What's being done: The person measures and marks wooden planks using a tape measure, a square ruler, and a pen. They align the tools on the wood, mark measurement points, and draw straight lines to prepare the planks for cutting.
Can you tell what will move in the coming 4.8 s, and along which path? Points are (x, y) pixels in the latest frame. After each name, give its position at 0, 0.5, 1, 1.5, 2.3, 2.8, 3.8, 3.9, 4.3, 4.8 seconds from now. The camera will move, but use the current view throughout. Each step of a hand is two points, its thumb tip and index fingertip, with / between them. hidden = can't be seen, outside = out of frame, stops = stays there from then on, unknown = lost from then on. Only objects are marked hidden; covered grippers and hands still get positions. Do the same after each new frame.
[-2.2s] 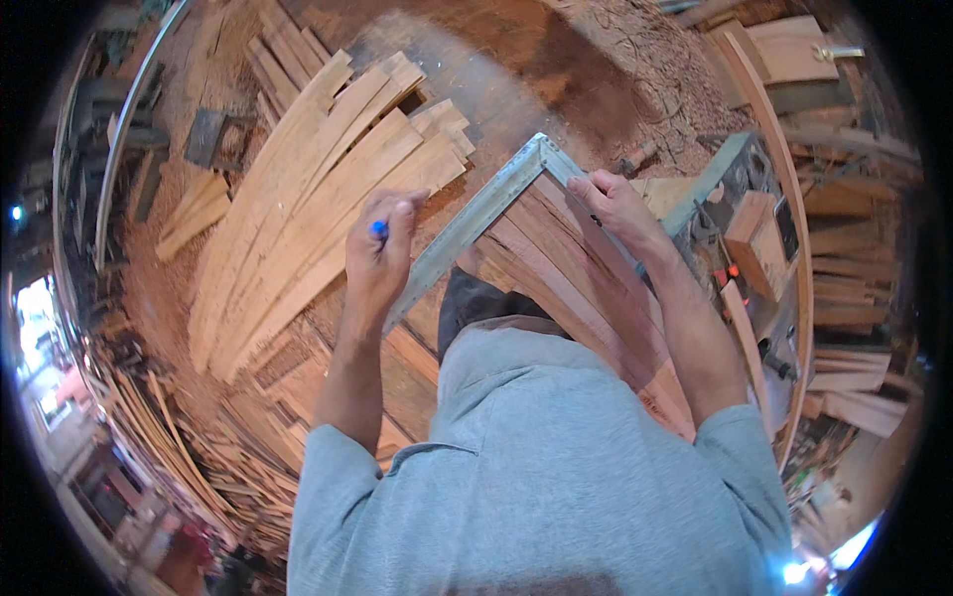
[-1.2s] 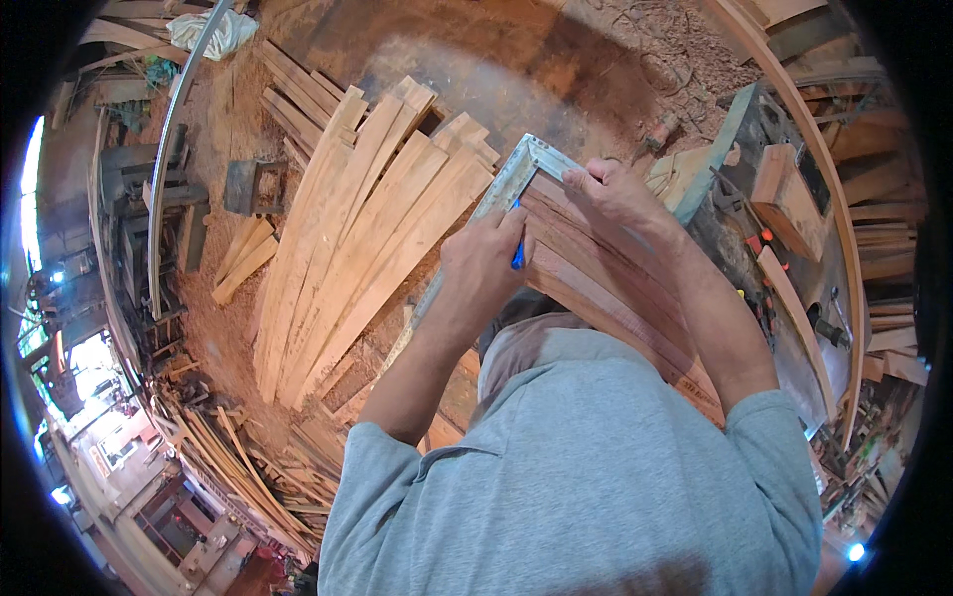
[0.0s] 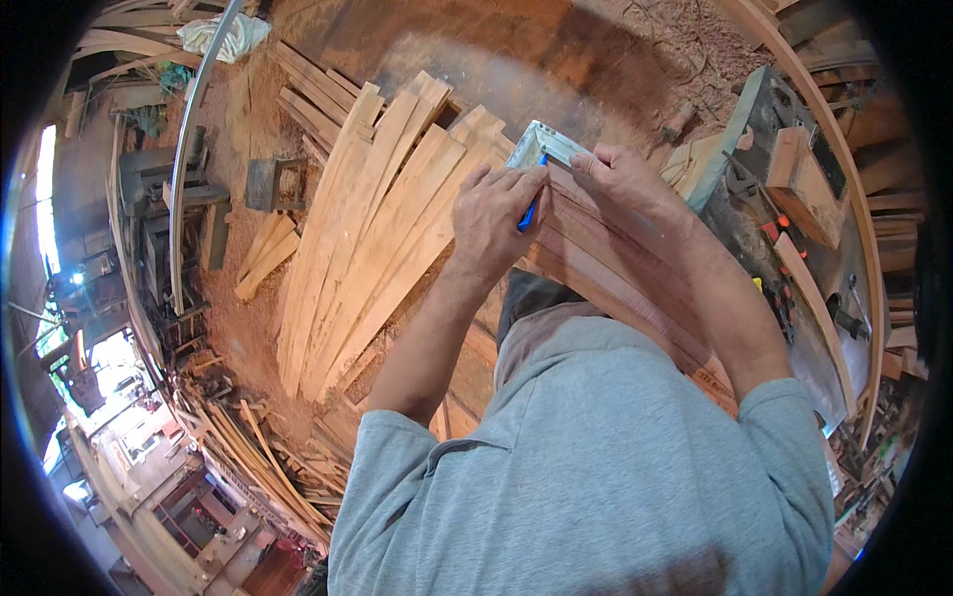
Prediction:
metal L-shaped square ruler: (523, 155) (517, 174) (506, 189) (494, 214) (552, 253) (544, 252) (547, 254) (547, 254) (549, 248) (558, 240)
blue pen: (532, 204) (519, 233) (510, 244) (447, 266) (513, 308) (508, 304) (474, 298) (486, 271) (534, 333) (532, 244)
left hand: (540, 196)/(543, 175) (530, 222)/(534, 199) (517, 235)/(520, 216) (464, 253)/(462, 243) (529, 296)/(529, 283) (526, 291)/(525, 278) (497, 275)/(494, 260) (502, 262)/(499, 245) (552, 333)/(562, 314) (550, 248)/(554, 221)
right hand: (573, 155)/(586, 176) (576, 160)/(588, 177) (573, 158)/(588, 176) (579, 161)/(602, 178) (651, 206)/(665, 219) stops

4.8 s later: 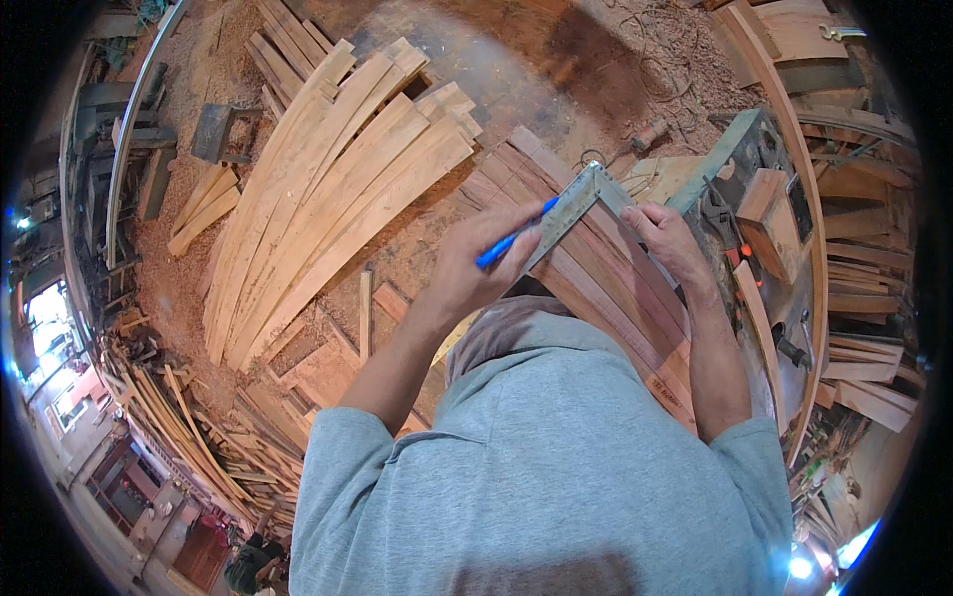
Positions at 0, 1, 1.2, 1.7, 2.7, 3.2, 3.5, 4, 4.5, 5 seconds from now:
metal L-shaped square ruler: (546, 234) (526, 267) (536, 244) (537, 249) (621, 316) stops
blue pen: (515, 234) (551, 209) (484, 272) (531, 217) (636, 309) (645, 278) (604, 250) (489, 104) (501, 116) (500, 209)
yellow tape measure: hidden hidden hidden hidden (702, 306) (726, 307) (639, 303) (668, 283) (661, 281) (683, 294)
left hand: (534, 240)/(543, 214) (565, 207)/(570, 191) (498, 268)/(505, 255) (554, 218)/(556, 202) (618, 317)/(612, 304) (643, 303)/(645, 285) (624, 296)/(619, 280) (511, 125)/(501, 131) (515, 128)/(508, 133) (504, 218)/(506, 195)
right hand: (625, 212)/(633, 230) (625, 214)/(629, 230) (625, 212)/(628, 226) (627, 212)/(629, 224) (689, 315)/(713, 297) (706, 311)/(705, 295) (621, 310)/(640, 299) (659, 268)/(667, 275) (653, 267)/(659, 271) (665, 275)/(670, 274)

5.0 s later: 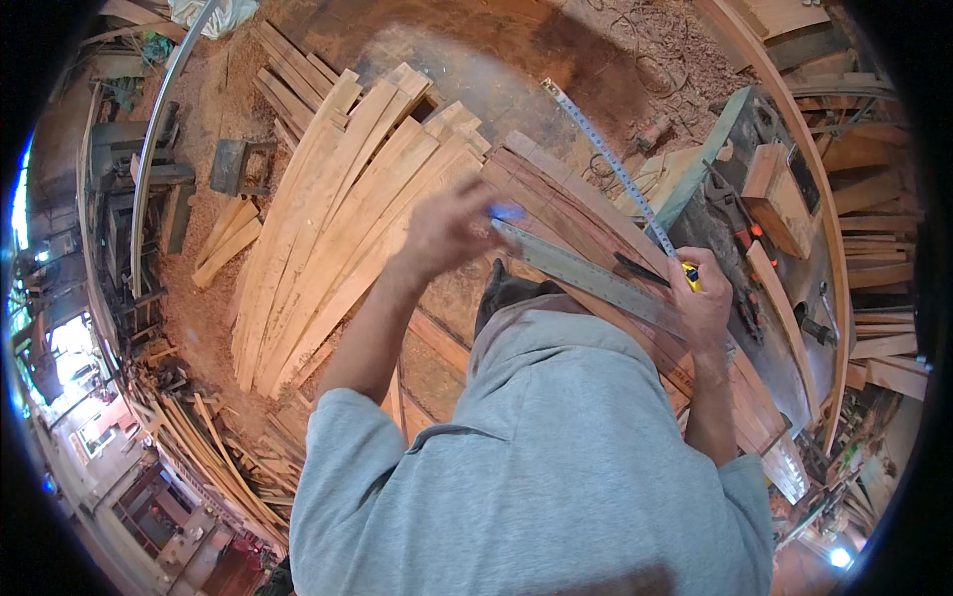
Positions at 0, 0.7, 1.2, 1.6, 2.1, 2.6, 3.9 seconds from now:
metal L-shaped square ruler: (622, 294) (622, 294) (622, 294) (622, 294) (622, 294) (622, 294) (699, 347)
blue pen: (503, 212) (469, 142) (441, 198) (455, 207) (430, 196) (440, 217) (568, 320)
yellow tape measure: (691, 276) (643, 327) (613, 334) (608, 329) (609, 336) (743, 380) (755, 336)
left hand: (508, 220)/(508, 198) (476, 149)/(475, 139) (459, 206)/(461, 200) (466, 207)/(455, 212) (457, 205)/(457, 206) (466, 230)/(469, 209) (550, 335)/(558, 295)
right hand: (673, 260)/(678, 259) (632, 311)/(640, 310) (611, 326)/(616, 335) (608, 324)/(614, 337) (605, 328)/(612, 338) (761, 366)/(755, 367) (699, 366)/(713, 359)

